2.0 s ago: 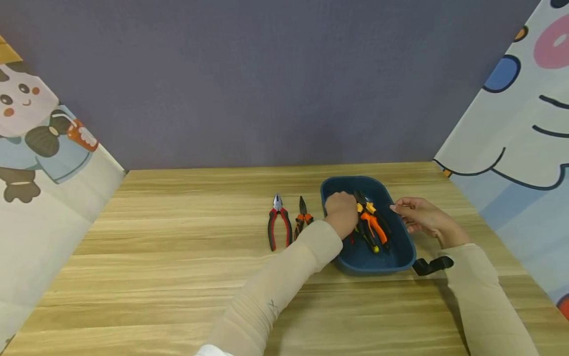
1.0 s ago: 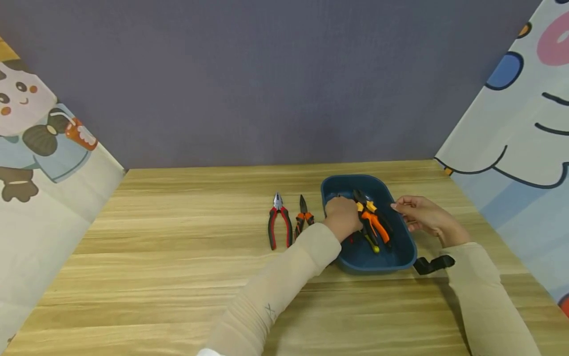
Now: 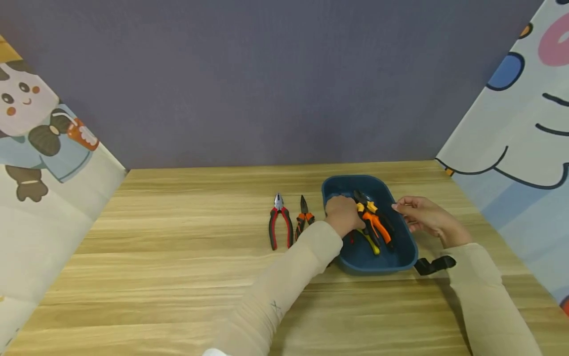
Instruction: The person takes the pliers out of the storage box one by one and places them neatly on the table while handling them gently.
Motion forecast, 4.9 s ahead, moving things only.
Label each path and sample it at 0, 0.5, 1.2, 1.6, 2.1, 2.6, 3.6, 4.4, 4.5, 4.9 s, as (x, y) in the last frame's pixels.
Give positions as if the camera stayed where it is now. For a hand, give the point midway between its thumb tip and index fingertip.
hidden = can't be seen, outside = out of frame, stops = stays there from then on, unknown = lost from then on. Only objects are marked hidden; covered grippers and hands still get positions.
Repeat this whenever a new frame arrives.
red and black combination pliers: hidden (355, 234) (355, 229) (355, 228) (357, 226) (357, 217) (336, 220) (300, 220) (297, 220) (282, 220)
left hand: (361, 221) (363, 222) (365, 217) (367, 217) (368, 217) (368, 226) (342, 234) (305, 224) (301, 225) (286, 217)

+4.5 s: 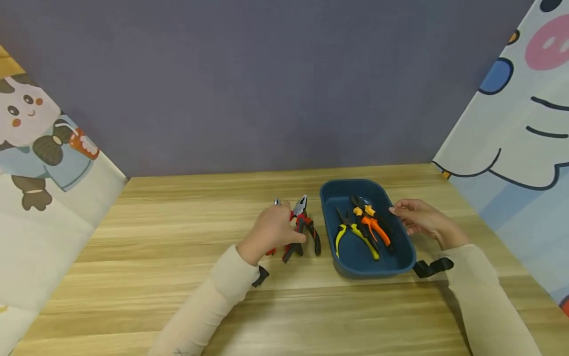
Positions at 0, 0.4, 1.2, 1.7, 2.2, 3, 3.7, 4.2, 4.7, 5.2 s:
red and black combination pliers: (295, 224) (282, 225) (263, 222) (259, 223) (258, 224) (257, 224) (257, 224) (256, 225) (255, 227) (255, 231)
left hand: (299, 229) (285, 221) (268, 226) (264, 229) (264, 229) (262, 230) (262, 232) (261, 233) (258, 226) (265, 221)

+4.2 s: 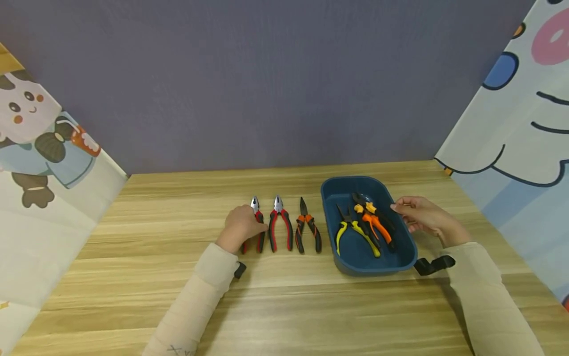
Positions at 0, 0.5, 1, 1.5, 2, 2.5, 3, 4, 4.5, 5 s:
left hand: (262, 230) (258, 223) (266, 218) (290, 214) (315, 211) (345, 205) (366, 206) (385, 212) (388, 217) (392, 220)

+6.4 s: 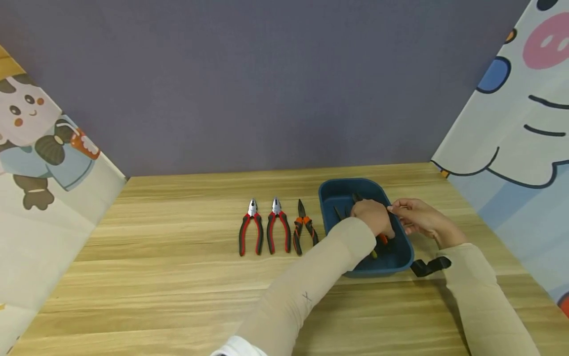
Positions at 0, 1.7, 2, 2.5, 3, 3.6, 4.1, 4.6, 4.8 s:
black pliers with amber collars: hidden hidden hidden hidden hidden (362, 207) (356, 202) (335, 198) (325, 198)
left hand: (392, 226) (393, 222) (388, 225) (375, 229) (360, 225) (356, 220) (353, 215) (333, 216) (323, 216)

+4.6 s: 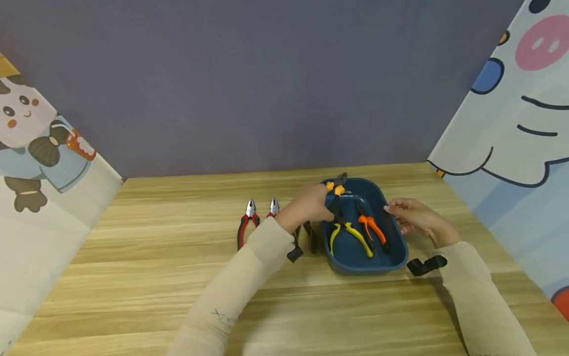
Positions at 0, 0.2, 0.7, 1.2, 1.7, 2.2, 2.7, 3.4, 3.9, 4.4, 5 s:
black pliers with amber collars: (333, 198) (322, 198) (287, 197) (266, 199) (252, 205) (235, 212) (227, 222) stops
left hand: (331, 216) (321, 216) (287, 223) (263, 213) (248, 220) (236, 230) (229, 237) (227, 246) (227, 245) (227, 250) (228, 241)

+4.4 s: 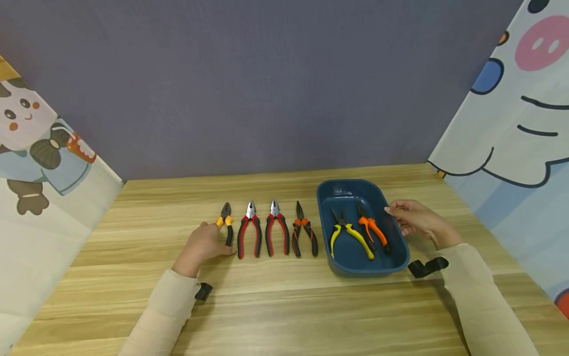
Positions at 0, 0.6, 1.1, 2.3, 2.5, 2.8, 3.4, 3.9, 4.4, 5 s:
left hand: (227, 252) (228, 243) (248, 226) (328, 227) (342, 234) (354, 242) (363, 250) (367, 249) (367, 249) (362, 250)

